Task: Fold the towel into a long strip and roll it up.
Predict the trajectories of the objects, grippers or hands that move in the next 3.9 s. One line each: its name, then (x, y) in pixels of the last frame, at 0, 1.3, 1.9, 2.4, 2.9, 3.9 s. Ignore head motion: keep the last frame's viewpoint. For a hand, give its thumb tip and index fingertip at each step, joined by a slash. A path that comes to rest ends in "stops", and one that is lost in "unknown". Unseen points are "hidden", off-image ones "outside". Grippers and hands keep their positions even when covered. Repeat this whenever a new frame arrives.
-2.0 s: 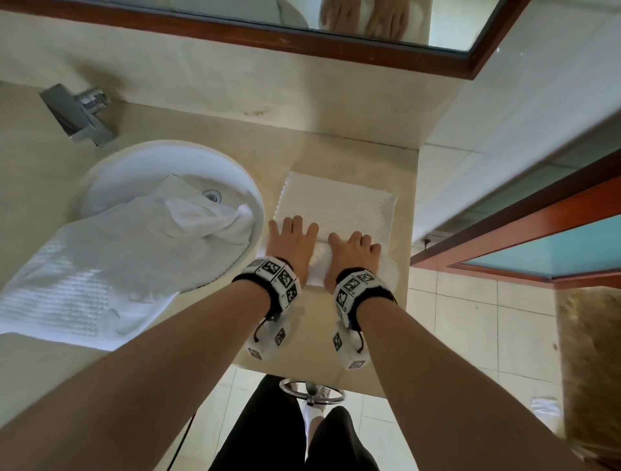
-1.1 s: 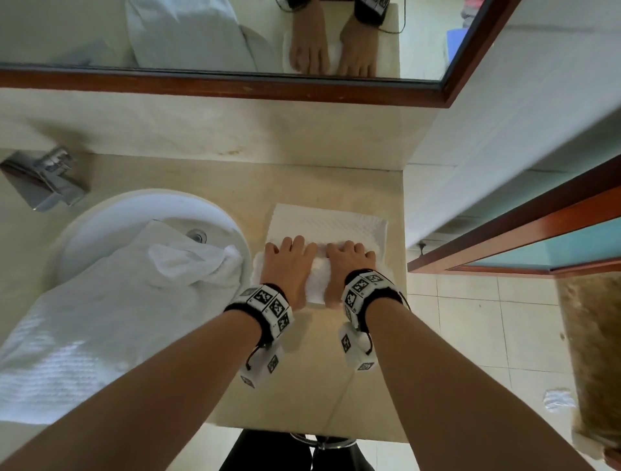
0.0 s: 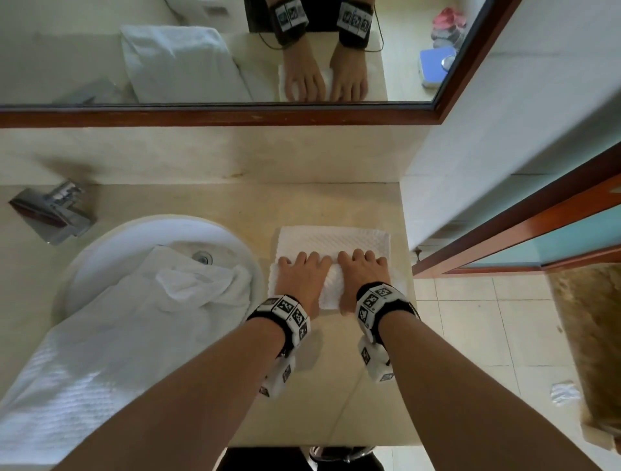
white textured towel: (333, 270) (335, 312) (335, 311) (336, 304) (339, 286) (275, 356)
left hand: (325, 313)/(326, 262) (310, 339)/(317, 293) (311, 331)/(321, 288) (311, 323)/(322, 280) (306, 308)/(326, 263) (245, 358)/(232, 304)
right hand: (346, 308)/(341, 262) (358, 338)/(349, 310) (359, 334)/(356, 305) (358, 326)/(352, 284) (359, 310)/(356, 274) (279, 424)/(317, 386)

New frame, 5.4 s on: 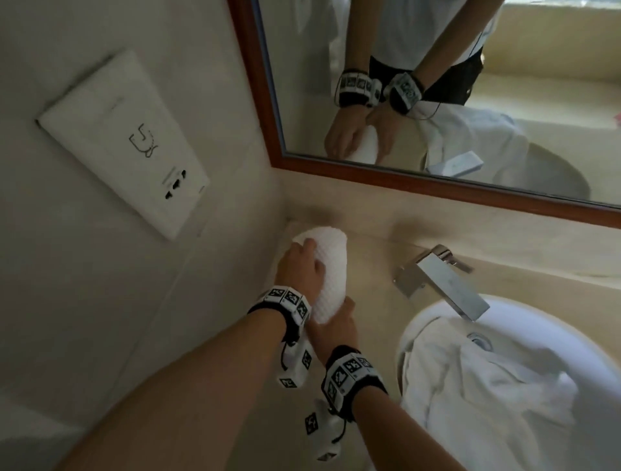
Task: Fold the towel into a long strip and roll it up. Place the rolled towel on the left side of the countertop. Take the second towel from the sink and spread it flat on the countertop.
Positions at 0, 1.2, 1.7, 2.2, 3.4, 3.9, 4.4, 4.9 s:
white textured towel: (327, 270) (271, 241) stops
white textured towel: (480, 413) (444, 453) (448, 448) outside outside outside outside outside
left hand: (317, 259)/(314, 244) (345, 296)/(343, 286) (443, 387)/(443, 387) (483, 373)/(489, 341) outside outside outside outside/(616, 271)
right hand: (302, 309)/(340, 299) (438, 389)/(449, 376) (471, 396)/(468, 383) (527, 431)/(549, 434) outside outside outside outside

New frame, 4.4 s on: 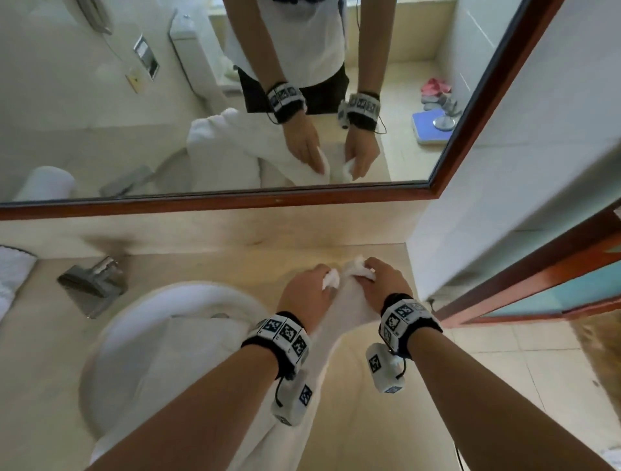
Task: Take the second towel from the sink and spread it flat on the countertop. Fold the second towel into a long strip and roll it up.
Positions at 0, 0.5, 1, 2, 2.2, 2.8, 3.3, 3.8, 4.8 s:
white textured towel: (315, 369) (311, 327) (316, 353) (278, 388) (307, 412) (348, 414) (348, 405) (352, 401) (330, 359)
left hand: (325, 285)/(333, 275) (256, 250)/(250, 237) (304, 337)/(308, 305) (208, 436)/(217, 424) (235, 436)/(245, 423) (235, 470)/(238, 444) (289, 449)/(284, 399) (313, 440)/(301, 407) (256, 272)/(255, 260)
right hand: (364, 274)/(363, 270) (403, 244)/(418, 246) (367, 301)/(377, 287) (321, 408)/(331, 399) (385, 397)/(403, 398) (479, 468)/(489, 463) (440, 462)/(447, 420) (411, 432)/(421, 408) (360, 293)/(369, 263)

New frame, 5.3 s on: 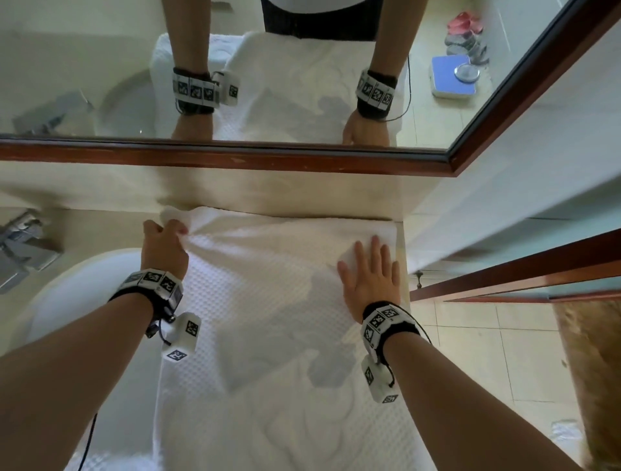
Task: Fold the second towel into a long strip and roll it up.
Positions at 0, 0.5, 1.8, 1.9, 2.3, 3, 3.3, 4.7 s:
white textured towel: (281, 350) (287, 371) (320, 367) (322, 367) (326, 359) (331, 351) (329, 346) (302, 381)
left hand: (172, 245)/(182, 234) (181, 267)/(191, 241) (289, 259)/(291, 224) (292, 260)/(293, 223) (287, 244)/(281, 237) (272, 238)/(264, 237) (275, 236)/(268, 232) (257, 281)/(257, 293)
right hand: (343, 264)/(361, 240) (348, 302)/(373, 271) (357, 270)/(359, 274) (365, 265)/(363, 270) (378, 258)/(373, 261) (372, 240)/(370, 248) (352, 231)/(361, 241) (315, 314)/(335, 318)

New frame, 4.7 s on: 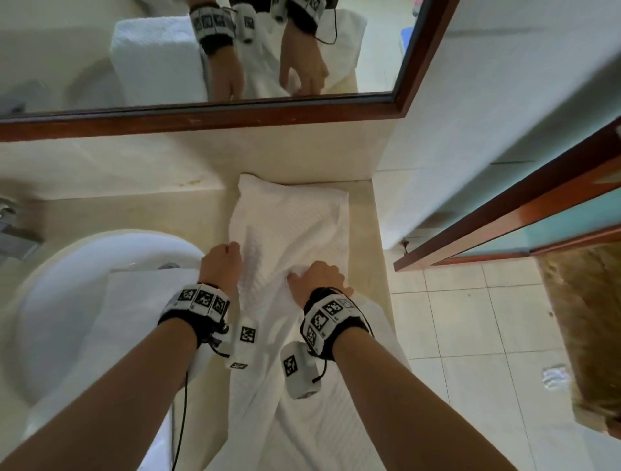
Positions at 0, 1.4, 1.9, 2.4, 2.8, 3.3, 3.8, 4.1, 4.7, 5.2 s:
white textured towel: (286, 335) (305, 343) (303, 340) (301, 341) (302, 334) (302, 342) (297, 370) (295, 383) (293, 428) (295, 417)
left hand: (234, 246)/(236, 260) (255, 284)/(246, 248) (245, 281)/(225, 255) (260, 283)/(226, 257) (244, 278)/(227, 271) (245, 282)/(215, 269) (260, 426)/(217, 406) outside/(222, 457) outside (260, 457)/(236, 426)
right hand: (291, 270)/(312, 275) (331, 269)/(336, 269) (355, 254)/(356, 259) (338, 249)/(340, 255) (337, 238)/(341, 235) (344, 264)/(357, 262) (357, 381)/(395, 362) (370, 442)/(397, 429) outside outside

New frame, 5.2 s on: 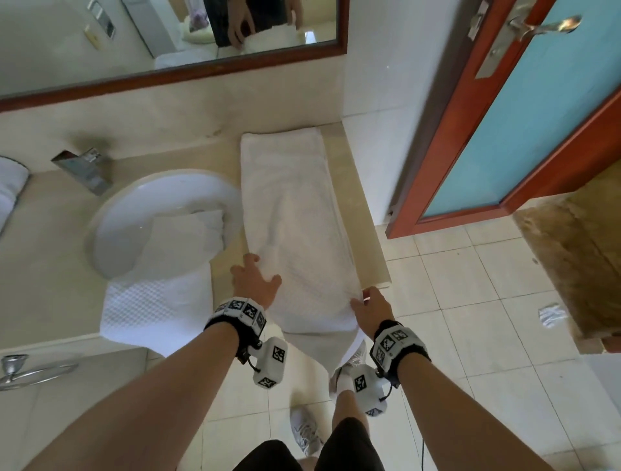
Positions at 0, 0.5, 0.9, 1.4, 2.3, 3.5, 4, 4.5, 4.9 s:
white textured towel: (299, 248) (297, 242) (296, 239) (298, 230) (296, 227) (300, 242) (289, 244) (290, 244) (285, 243)
left hand: (277, 277)/(258, 261) (260, 244)/(266, 264) (248, 235)/(245, 244) (295, 229)/(276, 201) (277, 222)/(264, 206) (283, 353)/(272, 331) (268, 315)/(248, 295) (263, 326)/(259, 304) (246, 322)/(239, 311)
right hand: (354, 300)/(360, 299) (338, 249)/(350, 241) (354, 235)/(352, 232) (303, 221)/(312, 194) (297, 199)/(310, 163) (353, 322)/(355, 324) (350, 310)/(355, 314) (359, 298)/(367, 298) (361, 298)/(365, 291)

